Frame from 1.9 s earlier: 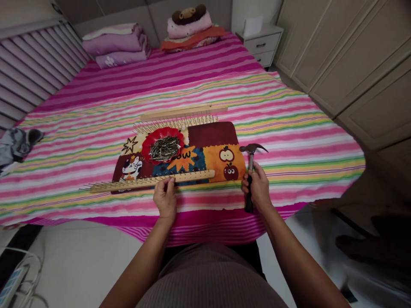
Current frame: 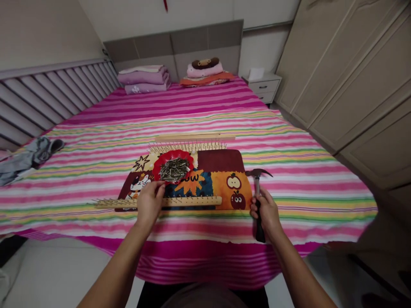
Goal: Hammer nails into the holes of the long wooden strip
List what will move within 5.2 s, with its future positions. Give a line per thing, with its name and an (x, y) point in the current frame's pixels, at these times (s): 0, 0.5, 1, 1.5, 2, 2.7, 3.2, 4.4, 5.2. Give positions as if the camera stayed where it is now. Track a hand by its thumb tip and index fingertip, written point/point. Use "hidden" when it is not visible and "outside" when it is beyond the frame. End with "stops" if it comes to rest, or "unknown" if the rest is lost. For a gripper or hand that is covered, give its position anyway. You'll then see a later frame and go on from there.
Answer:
claw hammer with black grip: (258, 199) (258, 198) (257, 199) (258, 199) (258, 200) (258, 199) (259, 199) (259, 199) (224, 211)
thin steel nail: hidden hidden (165, 173) (170, 192) (181, 209) (186, 220) (190, 228) (181, 201) (184, 200)
left hand: (163, 185)/(165, 184) (169, 173)/(169, 175) (166, 173)/(163, 170) (171, 194)/(168, 188) (185, 210)/(180, 207) (190, 241)/(191, 244) (188, 233)/(189, 228) (182, 201)/(179, 203) (185, 201)/(185, 203)

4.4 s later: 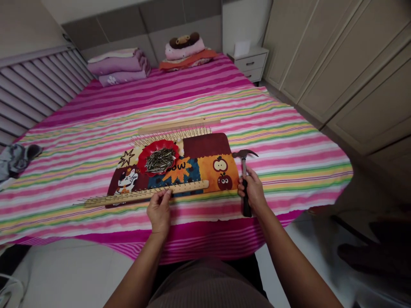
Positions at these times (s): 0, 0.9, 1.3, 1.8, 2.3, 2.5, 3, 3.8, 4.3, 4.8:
claw hammer with black grip: (245, 179) (208, 194) (184, 204) (211, 177) (239, 168) stops
left hand: (170, 191)/(168, 193) (173, 190)/(173, 192) (173, 191)/(175, 192) (174, 190)/(176, 191) (150, 179)/(153, 178) (149, 171)/(152, 170) (150, 170)/(150, 173) (173, 194)/(171, 194) (176, 189)/(175, 190) (178, 188)/(176, 189)

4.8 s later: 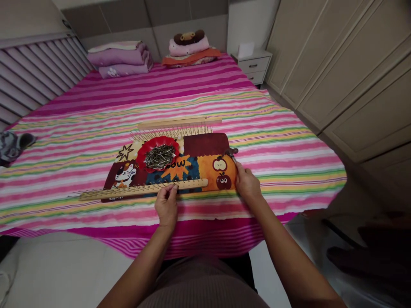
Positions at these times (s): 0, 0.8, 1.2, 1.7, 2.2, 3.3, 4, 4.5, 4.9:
claw hammer with black grip: (240, 169) (197, 204) (194, 198) (233, 169) (241, 168) stops
thin steel nail: hidden hidden hidden hidden hidden (153, 158) (149, 163) (168, 192) (174, 186)
left hand: (176, 185)/(174, 187) (177, 187)/(178, 188) (177, 188)/(178, 189) (177, 187)/(177, 188) (153, 171)/(155, 169) (154, 160)/(152, 162) (155, 162)/(149, 161) (171, 193)/(167, 192) (177, 186)/(174, 187)
right hand: (238, 173)/(237, 162) (198, 207)/(188, 192) (194, 206)/(184, 187) (232, 173)/(228, 158) (241, 172)/(240, 162) stops

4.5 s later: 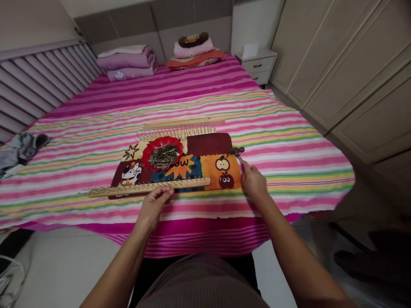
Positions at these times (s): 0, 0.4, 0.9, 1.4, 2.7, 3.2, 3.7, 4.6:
claw hammer with black grip: (244, 168) (244, 169) (244, 168) (245, 175) (253, 165) stops
thin steel nail: (171, 190) (177, 184) (182, 184) (183, 184) (183, 185) hidden hidden hidden
left hand: (174, 190)/(170, 190) (180, 184)/(178, 185) (183, 184)/(181, 185) (185, 184)/(185, 185) (185, 186)/(186, 185) (155, 166)/(156, 166) (159, 168)/(158, 168) (156, 164)/(155, 168)
right hand: (243, 171)/(243, 161) (244, 170)/(243, 161) (244, 171)/(243, 161) (244, 177)/(241, 165) (250, 168)/(249, 157) (252, 170)/(252, 161) stops

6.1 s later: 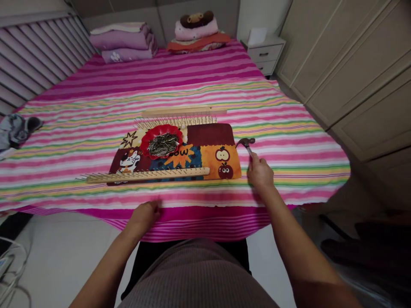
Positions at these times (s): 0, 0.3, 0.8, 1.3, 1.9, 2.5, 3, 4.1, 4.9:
claw hammer with black grip: (252, 157) (253, 158) (253, 158) (252, 158) (253, 159) (212, 190) (207, 190) (251, 158) (252, 158)
thin steel nail: hidden hidden (173, 186) (186, 172) (187, 171) (188, 171) (189, 172) hidden hidden
left hand: (157, 211)/(159, 213) (160, 214)/(162, 212) (173, 188)/(170, 187) (186, 173)/(184, 173) (188, 171)/(187, 173) (190, 173)/(191, 174) (189, 174)/(191, 178) (155, 157)/(157, 156) (157, 153)/(159, 156)
right hand: (252, 162)/(253, 153) (252, 162)/(252, 153) (252, 162)/(252, 153) (252, 162)/(252, 153) (253, 162)/(253, 153) (213, 193)/(205, 180) (209, 194)/(199, 181) (250, 160)/(250, 151) (251, 160)/(251, 151)

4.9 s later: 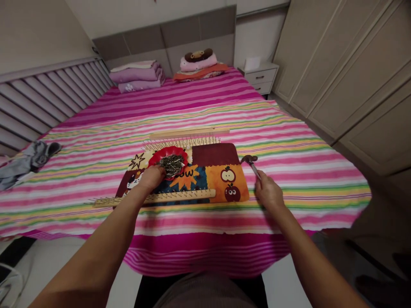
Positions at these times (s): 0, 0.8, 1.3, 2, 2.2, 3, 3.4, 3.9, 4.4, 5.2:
claw hammer with black grip: (259, 178) (259, 178) (258, 177) (258, 177) (258, 177) (258, 177) (250, 197) (221, 217) (231, 207) (263, 175)
thin steel nail: hidden (179, 187) (193, 200) (196, 193) (196, 194) (197, 192) (200, 192) (199, 193) (200, 192) hidden
left hand: (163, 175)/(165, 177) (180, 191)/(179, 185) (195, 201)/(191, 200) (197, 194)/(196, 196) (197, 194)/(196, 196) (199, 193)/(198, 194) (201, 195)/(203, 195) (201, 196)/(203, 200) (201, 196)/(203, 198) (167, 187)/(168, 186)
right hand: (258, 180)/(257, 171) (258, 180)/(257, 170) (258, 179)/(257, 170) (258, 180)/(257, 170) (258, 180)/(256, 170) (259, 181)/(257, 170) (251, 200)/(245, 186) (223, 222)/(212, 206) (233, 210)/(225, 193) (262, 177)/(262, 169)

